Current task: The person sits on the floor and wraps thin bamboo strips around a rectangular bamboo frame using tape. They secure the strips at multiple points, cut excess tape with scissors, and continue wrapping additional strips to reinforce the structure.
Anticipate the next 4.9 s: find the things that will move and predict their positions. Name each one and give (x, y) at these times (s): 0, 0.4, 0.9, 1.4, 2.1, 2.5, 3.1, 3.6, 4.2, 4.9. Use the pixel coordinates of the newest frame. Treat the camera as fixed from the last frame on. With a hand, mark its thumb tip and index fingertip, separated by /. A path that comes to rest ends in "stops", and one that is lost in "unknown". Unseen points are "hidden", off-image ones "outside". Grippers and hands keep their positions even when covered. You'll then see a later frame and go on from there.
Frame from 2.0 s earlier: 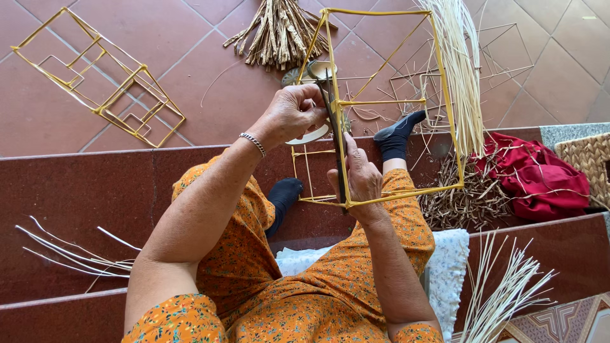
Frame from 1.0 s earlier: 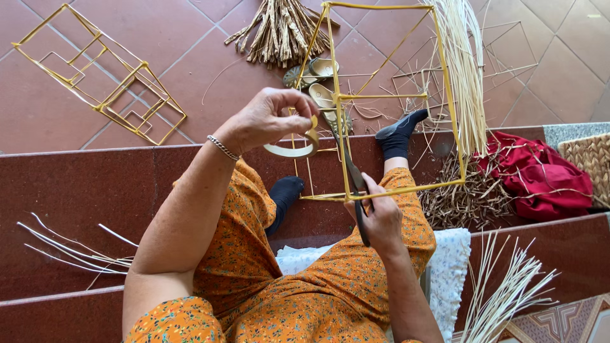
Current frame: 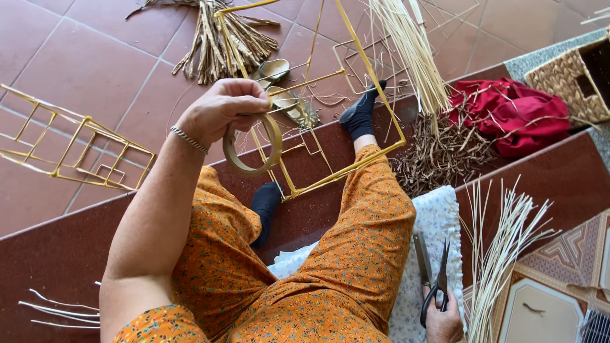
yellow taped bamboo box frame: (310, 100) (309, 99) (309, 105) (313, 101) (294, 110) (304, 125) (320, 129) (309, 134) (314, 125) (314, 118)
roll of yellow tape: (253, 142) (248, 139) (247, 138) (242, 155) (251, 148) (261, 133) (283, 111) (269, 130) (249, 193) (282, 216)
black scissors: (438, 286) (435, 285) (438, 261) stops
left hand: (265, 103)/(264, 104) (249, 96)/(249, 98) (242, 94)/(240, 96) (232, 126)/(230, 130) (252, 124)/(249, 125) (256, 96)/(254, 98) (283, 73)/(280, 76) (264, 94)/(262, 97) (244, 165)/(244, 168) (289, 214)/(286, 210)
right hand: (424, 291)/(445, 289) (427, 302)/(447, 291) (362, 174)/(364, 162) (349, 156)/(347, 155) (355, 117)/(351, 113) (366, 108)/(360, 101) (365, 183)/(358, 174) (369, 172)/(359, 168) (364, 180)/(364, 171) (299, 204)/(300, 197)

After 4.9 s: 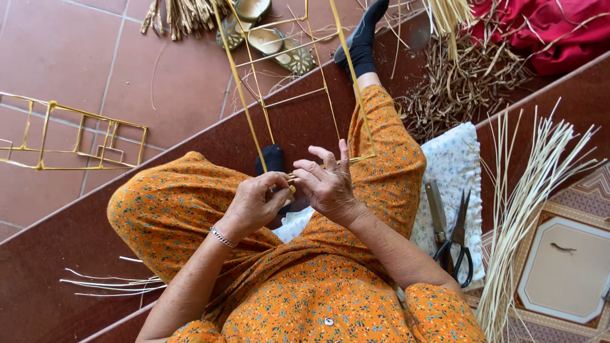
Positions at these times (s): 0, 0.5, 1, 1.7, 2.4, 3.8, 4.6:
yellow taped bamboo box frame: (295, 76) (288, 66) (282, 65) (292, 66) (289, 67) (288, 69) (295, 64)
roll of yellow tape: (283, 195) (284, 171) (300, 116) (293, 75) (281, 61) (195, 95) (202, 97)
left hand: (290, 192)/(286, 188) (289, 157)/(289, 152) (297, 144)/(300, 115) (293, 61)/(295, 59) (280, 47)/(283, 48) (253, 82)/(244, 80) (257, 73)/(252, 75)
right hand: (299, 179)/(299, 170) (297, 162)/(299, 149) (337, 93)/(342, 98) (343, 36)/(347, 41) (339, 36)/(346, 22) (327, 46)/(334, 44) (277, 66)/(275, 69)

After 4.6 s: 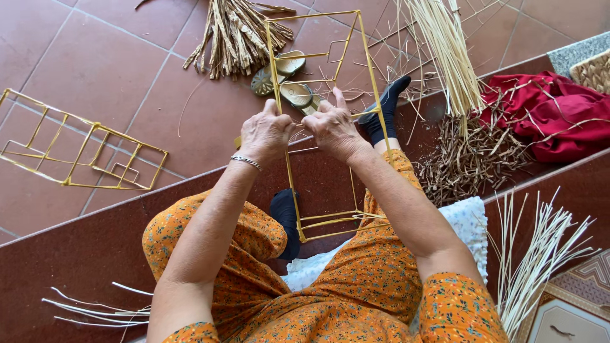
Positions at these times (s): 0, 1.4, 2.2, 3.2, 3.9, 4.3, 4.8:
yellow taped bamboo box frame: (329, 126) (327, 126) (325, 122) (309, 144) (313, 144) (313, 140) (316, 138)
roll of yellow tape: (240, 141) hidden (271, 146) (337, 143) (276, 152) (232, 160) (225, 161)
left hand: (294, 128)/(289, 129) (293, 127)/(289, 124) (273, 136)/(270, 135) (325, 137)/(332, 139) (273, 135)/(272, 147) (248, 153)/(231, 152) (252, 149)/(236, 145)
right hand: (312, 124)/(309, 126) (323, 119)/(323, 120) (275, 126)/(288, 127) (363, 128)/(366, 134) (369, 134)/(371, 137) (371, 130)/(373, 133) (373, 130)/(378, 127)

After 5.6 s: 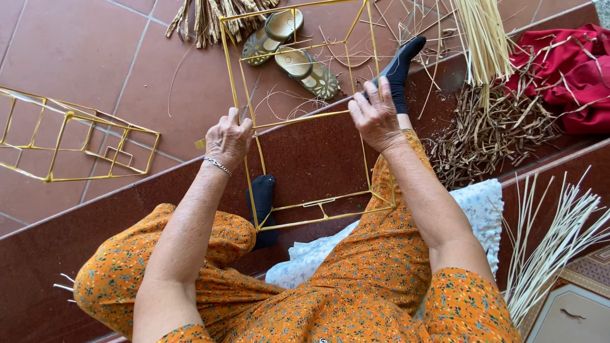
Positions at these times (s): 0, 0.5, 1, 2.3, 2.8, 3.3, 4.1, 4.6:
yellow taped bamboo box frame: (310, 114) (307, 111) (285, 98) (278, 96) (281, 94) (281, 95) (278, 99) (279, 94)
roll of yellow tape: (203, 144) hidden hidden (245, 166) (243, 173) (244, 169) stops
left hand: (252, 130)/(245, 127) (254, 136)/(248, 134) (241, 144)/(237, 144) (245, 145)/(242, 144) stops
right hand: (356, 105)/(356, 102) (373, 88)/(367, 80) (349, 81)/(350, 79) (274, 104)/(269, 102) (263, 120)/(264, 117) (281, 100)/(281, 100) (257, 128)/(254, 123) (308, 68)/(306, 69)

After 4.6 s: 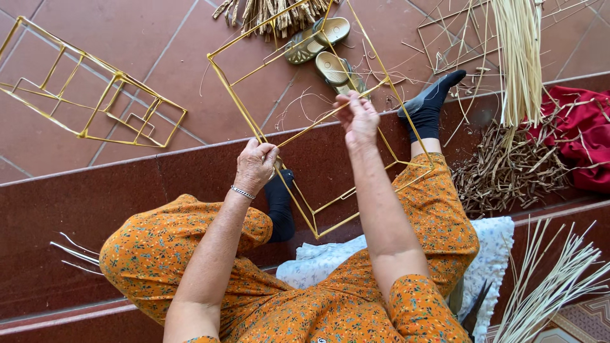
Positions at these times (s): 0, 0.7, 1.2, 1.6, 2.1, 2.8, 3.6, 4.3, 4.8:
roll of yellow tape: (273, 170) (271, 172) (268, 170) (265, 168) (261, 166) (262, 159) stops
left hand: (277, 150)/(274, 149) (276, 150)/(275, 148) (275, 148)/(272, 150) (275, 153)/(267, 142) (253, 131)/(258, 136) (249, 119)/(253, 116) (238, 92)/(241, 93) (223, 65)/(231, 66) (229, 79)/(222, 81)
right hand: (355, 93)/(351, 92) (339, 109)/(341, 104) (287, 141)/(291, 135) (294, 137)/(297, 131) (274, 154)/(277, 153) (270, 158)/(276, 163) stops

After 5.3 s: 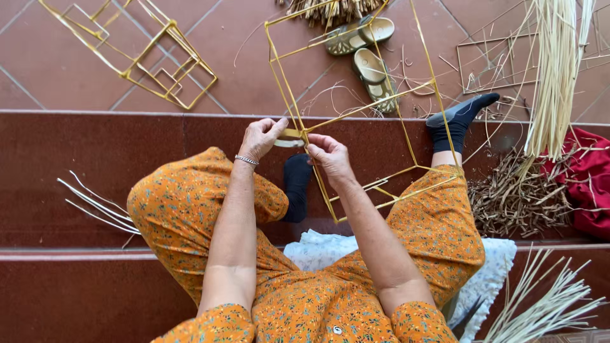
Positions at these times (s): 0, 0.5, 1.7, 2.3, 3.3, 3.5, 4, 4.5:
yellow taped bamboo box frame: (362, 103) (357, 97) (361, 124) (386, 140) (389, 144) (390, 147) (389, 149) (384, 123)
roll of yellow tape: (289, 138) (287, 134) (392, 137) (400, 157) hidden hidden (287, 120) (299, 132)
left hand: (284, 121)/(278, 133) (285, 125)/(281, 132) (373, 129)/(388, 128) (405, 151)/(398, 155) (334, 125)/(320, 109) (342, 130)/(339, 127) (347, 126)/(340, 128) (348, 122)/(340, 123)
right hand: (310, 145)/(308, 139) (308, 141)/(310, 139) (431, 125)/(425, 127) (432, 156)/(433, 153) (437, 154)/(456, 146) (421, 163)/(432, 158) (422, 153)/(424, 145) (354, 129)/(357, 121)

